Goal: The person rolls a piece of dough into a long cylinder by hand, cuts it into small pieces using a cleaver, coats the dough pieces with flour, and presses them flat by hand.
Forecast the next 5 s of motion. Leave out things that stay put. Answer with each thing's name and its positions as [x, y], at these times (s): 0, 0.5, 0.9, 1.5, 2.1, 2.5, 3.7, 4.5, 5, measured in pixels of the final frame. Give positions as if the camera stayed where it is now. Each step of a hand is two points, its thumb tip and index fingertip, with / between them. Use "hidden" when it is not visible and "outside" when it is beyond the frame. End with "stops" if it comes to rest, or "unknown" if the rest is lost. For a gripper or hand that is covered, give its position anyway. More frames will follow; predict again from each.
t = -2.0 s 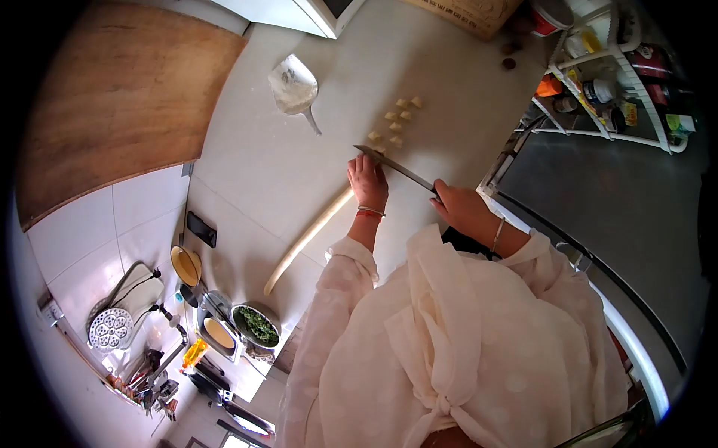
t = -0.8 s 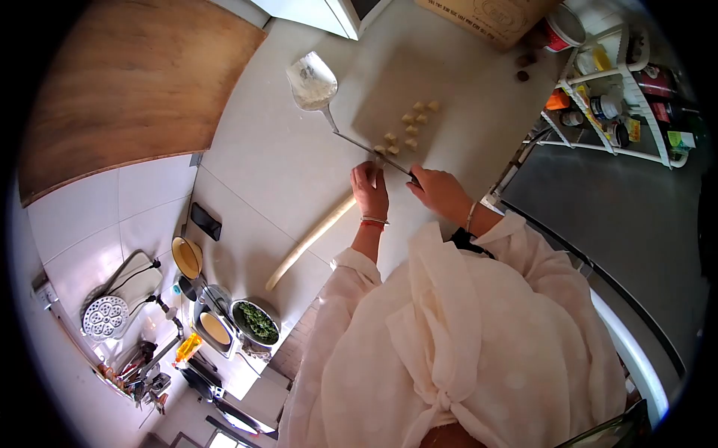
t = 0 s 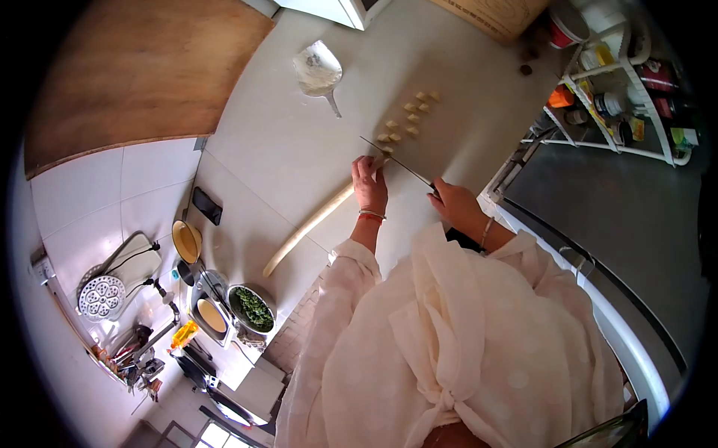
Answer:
cleaver: [399, 162] [390, 169] [383, 157] [483, 86] [476, 77] stops
long dough rope: [312, 223] [302, 223] [310, 217] [304, 222] [271, 216] stops
metal flour scoop: [317, 71] [317, 71] [317, 71] [317, 71] [317, 71] [303, 84] [275, 94] stops
batch of small dough pieces: [407, 120] [407, 120] [407, 120] [407, 120] [407, 120] [407, 120] [409, 125] [322, 106] [327, 102]
left hand: [379, 164]/[375, 159] [368, 163]/[367, 159] [378, 171]/[369, 161] [376, 176]/[360, 161] [346, 111]/[335, 113] [292, 120]/[300, 119] [401, 163]/[386, 128] [333, 124]/[310, 107] [324, 118]/[296, 98]
right hand: [429, 197]/[439, 192] [420, 205]/[430, 199] [416, 191]/[422, 181] [493, 128]/[499, 107] [324, 77]/[322, 71] [303, 80]/[301, 81] [411, 140]/[406, 107] [328, 116]/[310, 98] [319, 76]/[311, 66]

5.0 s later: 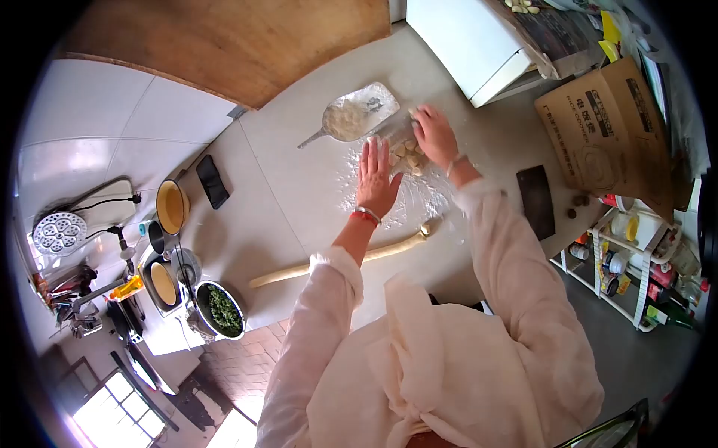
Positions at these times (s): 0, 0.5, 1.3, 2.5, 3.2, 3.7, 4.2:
cleaver: [536, 204] [536, 204] [536, 204] [538, 208] [484, 222] [483, 228] [488, 206]
long dough rope: [306, 269] [339, 277] [410, 295] [413, 298] [435, 277] [443, 265] [443, 270]
left hand: [399, 175]/[384, 140] [386, 252]/[380, 229] [442, 243]/[442, 224] [450, 253]/[455, 235] [463, 221]/[467, 212] [462, 221]/[468, 213] [465, 226]/[468, 218]
right hand: [415, 127]/[412, 113] [421, 224]/[414, 210] [483, 215]/[488, 201] [529, 256]/[540, 246] [497, 273]/[506, 258] [499, 273]/[506, 266] [503, 253]/[510, 249]

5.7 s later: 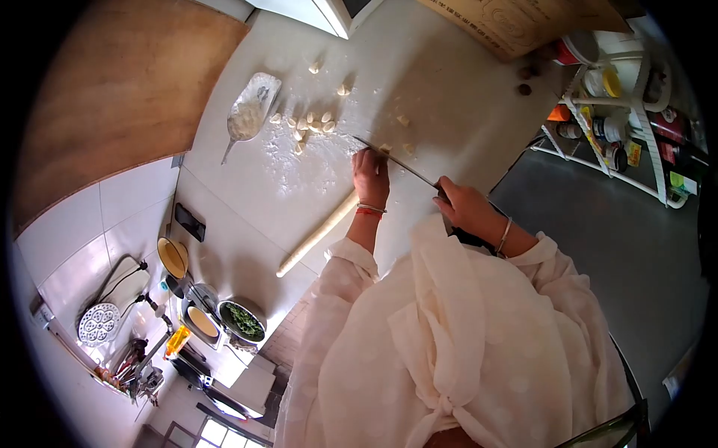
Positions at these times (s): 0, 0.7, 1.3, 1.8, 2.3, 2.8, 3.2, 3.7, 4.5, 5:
cleaver: [402, 166] [410, 185] [410, 176] [391, 180] [396, 197] [398, 198] [388, 199] [371, 190] [392, 218] [382, 212]
long dough rope: [326, 226] [327, 232] [320, 235] [320, 232] [322, 239] [323, 240] [313, 245] [314, 245] [321, 252] [314, 256]
left hand: [381, 159]/[379, 156] [385, 175]/[382, 167] [367, 173]/[367, 168] [372, 176]/[372, 167] [380, 188]/[375, 184] [382, 193]/[379, 189] [364, 188]/[362, 184] [365, 193]/[361, 187] [374, 208]/[372, 203] [355, 204]/[351, 199]
right hand: [434, 202]/[443, 193] [444, 221]/[453, 211] [440, 217]/[446, 207] [428, 214]/[437, 204] [435, 231]/[441, 218] [433, 230]/[439, 218] [424, 235]/[430, 223] [409, 218]/[416, 208] [427, 249]/[435, 240] [418, 247]/[423, 235]

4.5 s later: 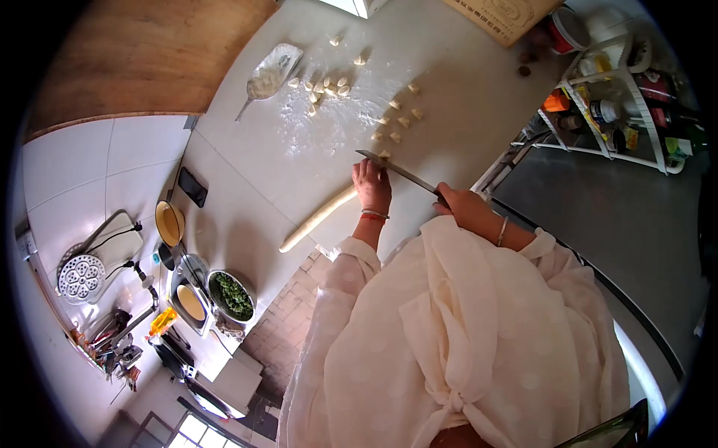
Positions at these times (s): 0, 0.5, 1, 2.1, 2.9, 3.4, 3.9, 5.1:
cleaver: [401, 172] [387, 164] [364, 159] [379, 172] [361, 175] [373, 193] [360, 195] [362, 202]
long dough rope: [324, 212] [317, 214] [315, 213] [313, 221] [309, 225] [315, 227] [307, 228] [313, 233]
left hand: [381, 170]/[380, 164] [363, 163]/[359, 157] [361, 163]/[359, 157] [354, 171]/[350, 167] [354, 183]/[349, 178] [363, 188]/[360, 182] [344, 186]/[341, 179] [355, 195]/[348, 190]
right hand: [435, 205]/[443, 197] [426, 200]/[431, 190] [406, 186]/[413, 176] [418, 206]/[423, 195] [404, 205]/[411, 194] [415, 217]/[424, 206] [407, 220]/[414, 208] [405, 224]/[413, 215]

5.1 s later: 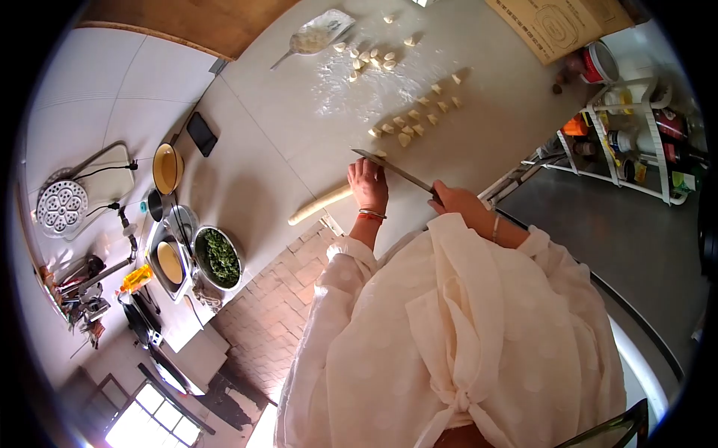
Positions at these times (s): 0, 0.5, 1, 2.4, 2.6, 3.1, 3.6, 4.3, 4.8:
cleaver: [396, 169] [377, 163] [358, 151] [441, 17] stops
long dough rope: [326, 199] [313, 201] [313, 197] [290, 171] stops
batch of small dough pieces: [369, 59] [369, 59] [369, 59] [360, 55] [361, 53] [359, 49] [359, 51] [359, 54] [353, 57]
batch of small dough pieces: [418, 114] [418, 114] [418, 114] [418, 114] [409, 114] [401, 94] [414, 78] stops
left hand: [380, 168]/[375, 161] [358, 158]/[357, 153] [357, 160]/[357, 153] [346, 64]/[333, 56] [351, 100]/[341, 87] [370, 74]/[361, 54] [361, 73]/[350, 55] [400, 106]/[402, 95] [357, 74]/[352, 72]
right hand: [430, 203]/[439, 196] [421, 198]/[426, 186] [402, 184]/[410, 175] [392, 80]/[385, 56] [413, 107]/[395, 87] [402, 76]/[390, 59] [373, 43]/[365, 36] [318, 27]/[313, 28] [381, 47]/[366, 49]

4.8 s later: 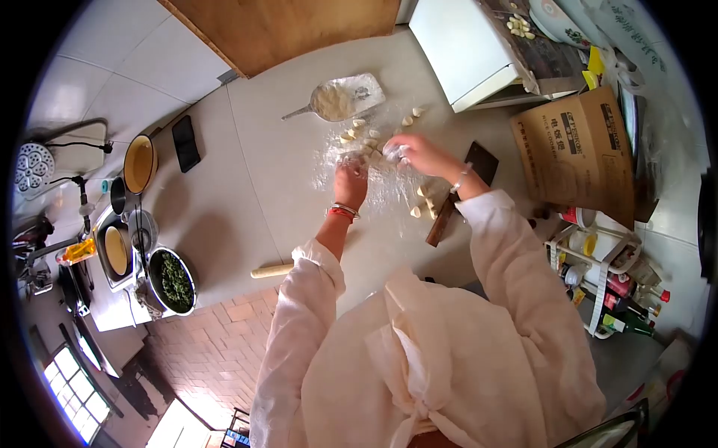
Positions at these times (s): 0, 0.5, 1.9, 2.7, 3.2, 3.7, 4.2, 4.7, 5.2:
cleaver: [475, 174] [475, 174] [475, 174] [481, 203] [501, 197] [492, 231] [499, 225] [490, 227] [487, 250]
long dough rope: [276, 270] [276, 270] [276, 270] [302, 278] [386, 250] [395, 238] [397, 232] [400, 237] [398, 243]
batch of small dough pieces: [369, 147] [382, 147] stops
left hand: [365, 164]/[361, 158] [373, 172]/[379, 152] [383, 235]/[392, 214] [339, 256]/[335, 237] [423, 223]/[425, 210] [413, 210]/[419, 198] [415, 213]/[418, 204] [418, 214]/[420, 206] [418, 224]/[421, 219]
right hand: [402, 155]/[388, 150] [410, 195]/[405, 186] [415, 239]/[410, 226] [434, 236]/[445, 223] [476, 234]/[490, 217] [465, 262]/[470, 251] [468, 262]/[471, 252] [462, 250]/[467, 246] [464, 279]/[469, 274]

